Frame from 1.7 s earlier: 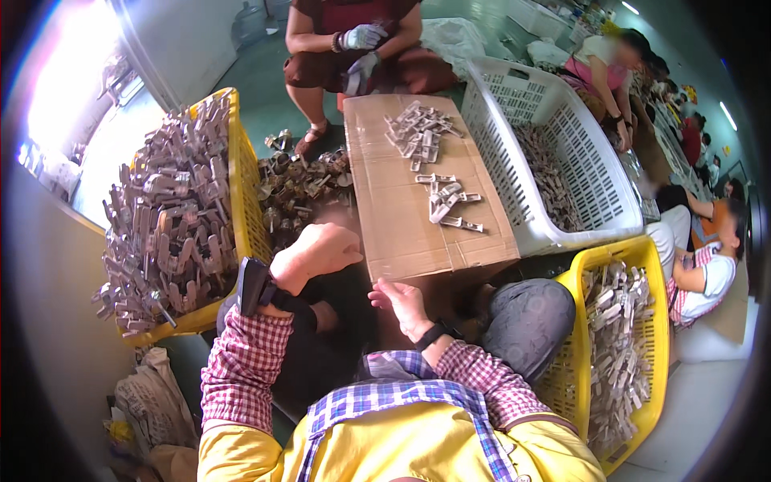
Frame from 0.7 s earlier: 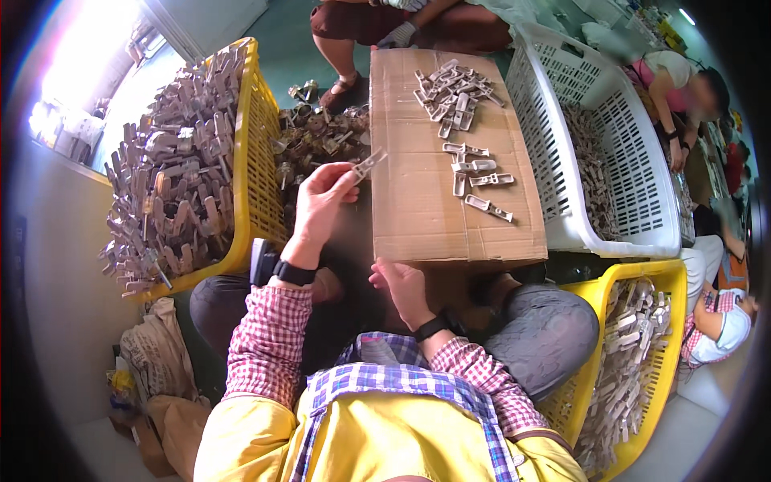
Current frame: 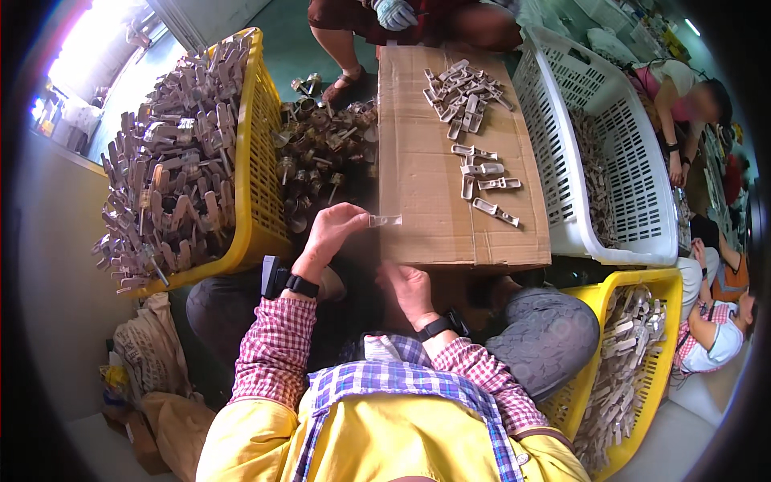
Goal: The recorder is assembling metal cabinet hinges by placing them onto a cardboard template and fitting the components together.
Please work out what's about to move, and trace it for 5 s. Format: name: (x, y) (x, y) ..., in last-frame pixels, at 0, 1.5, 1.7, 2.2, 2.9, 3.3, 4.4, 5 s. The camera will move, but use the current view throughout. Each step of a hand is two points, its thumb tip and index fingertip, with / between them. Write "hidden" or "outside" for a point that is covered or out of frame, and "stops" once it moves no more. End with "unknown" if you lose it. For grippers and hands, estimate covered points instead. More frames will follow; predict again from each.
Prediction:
beige clip-shaped hinge piece: (467, 183) (469, 175) (448, 167) (383, 200) (385, 205) (383, 204) (376, 202) (376, 202)
beige clip-shaped hinge piece: (483, 169) (483, 169) (483, 169) (483, 169) (483, 169) (483, 169) (377, 178) (380, 181)
left hand: (366, 217)/(366, 216) (459, 186)/(446, 174) (431, 176)/(424, 170) (365, 198)/(366, 196) (367, 205)/(365, 202) (468, 179)/(475, 171) (361, 177)/(364, 176) (364, 179)/(366, 179)

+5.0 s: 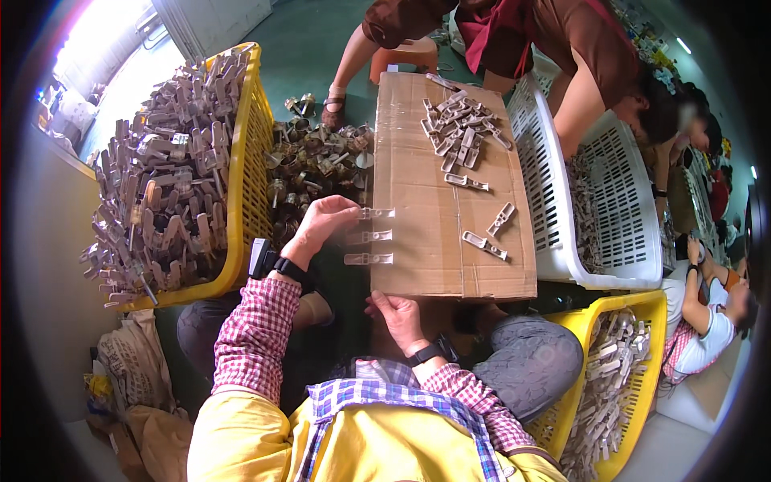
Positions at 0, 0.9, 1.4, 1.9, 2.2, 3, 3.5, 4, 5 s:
beige clip-shaped hinge piece: (484, 246) (484, 246) (478, 249) (378, 187) (377, 190) (375, 196) hidden hidden (372, 195)
beige clip-shaped hinge piece: hidden hidden hidden hidden hidden hidden hidden (414, 186) (376, 178)
left hand: (356, 209)/(358, 209) (363, 200)/(360, 192) (461, 255)/(463, 243) (361, 189)/(363, 187) (361, 188)/(362, 185) (362, 193)/(362, 192) (392, 209)/(400, 193) (401, 180)/(402, 174) (359, 174)/(359, 174)

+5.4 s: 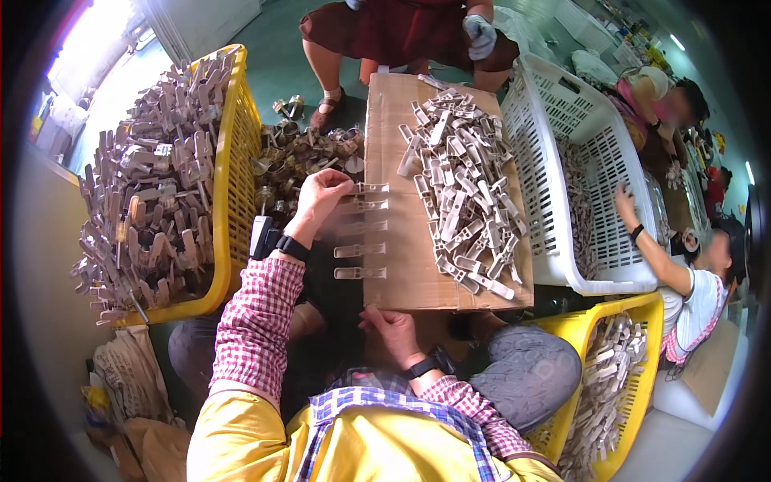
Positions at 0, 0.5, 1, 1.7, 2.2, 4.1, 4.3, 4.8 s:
beige clip-shaped hinge piece: (408, 160) (409, 156) (360, 158) (368, 169) (369, 169) (362, 171) stops
left hand: (352, 181)/(350, 180) (409, 161)/(399, 146) (346, 155)/(347, 157) (354, 165)/(354, 165) (358, 165)/(358, 165) (318, 230)/(317, 230) (312, 218)/(309, 218) (360, 270)/(362, 258)

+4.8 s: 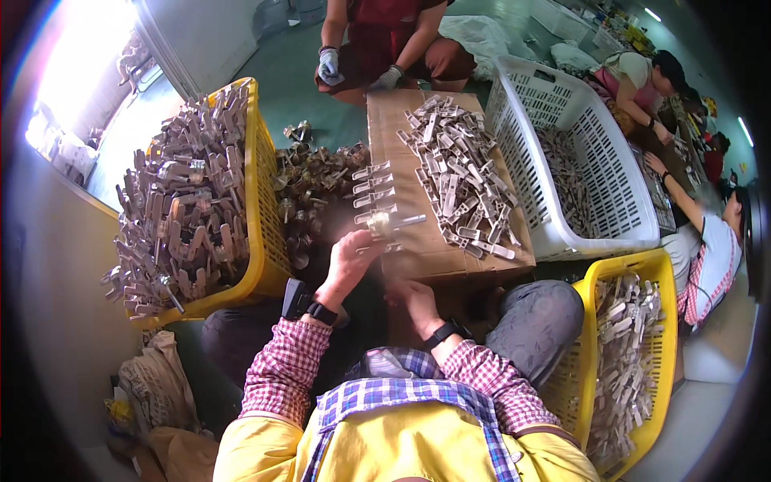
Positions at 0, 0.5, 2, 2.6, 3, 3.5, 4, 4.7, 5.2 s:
round metal fixture with rod: (384, 224) (393, 229) (397, 212) (387, 185) (396, 176) (399, 168) (410, 170) (383, 153) (387, 140)
left hand: (379, 249)/(380, 238) (391, 251)/(389, 244) (396, 249)/(389, 207) (394, 205)/(394, 187) (401, 196)/(402, 163) (394, 192)/(400, 157) (393, 191)/(399, 159) (389, 163)/(389, 151) (386, 152)/(391, 123)
right hand: (396, 280)/(389, 288) (396, 274)/(389, 283) (399, 229)/(389, 207) (393, 218)/(396, 177) (394, 198)/(391, 175) (389, 184)/(388, 157) (425, 129)/(431, 111) (388, 178)/(390, 139) (387, 155)/(377, 143)

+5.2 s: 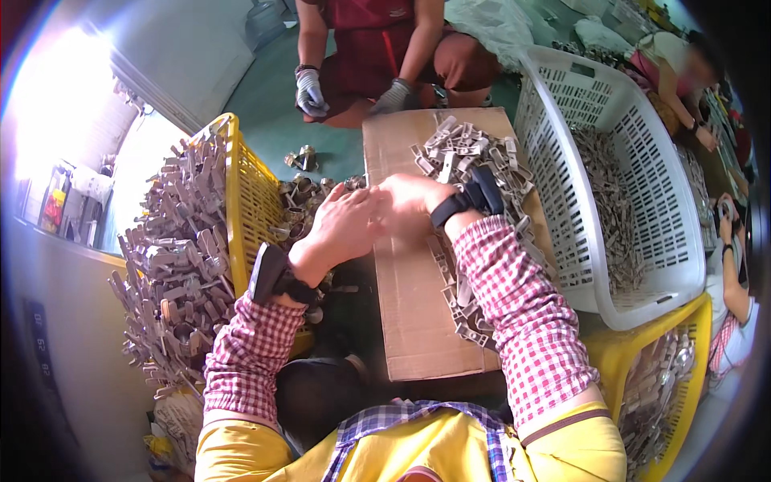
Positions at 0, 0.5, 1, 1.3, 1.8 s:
round metal fixture with rod: (381, 211) (376, 191) (384, 175) (376, 167) (376, 148)
left hand: (380, 232)/(383, 188) (381, 210)/(380, 185) (376, 200)/(382, 163) (379, 191)/(374, 162) (372, 180)/(374, 142)
right hand: (382, 234)/(370, 210) (387, 212)/(383, 166) (379, 189)/(376, 179) (374, 175)/(374, 149) (374, 162)/(364, 150)

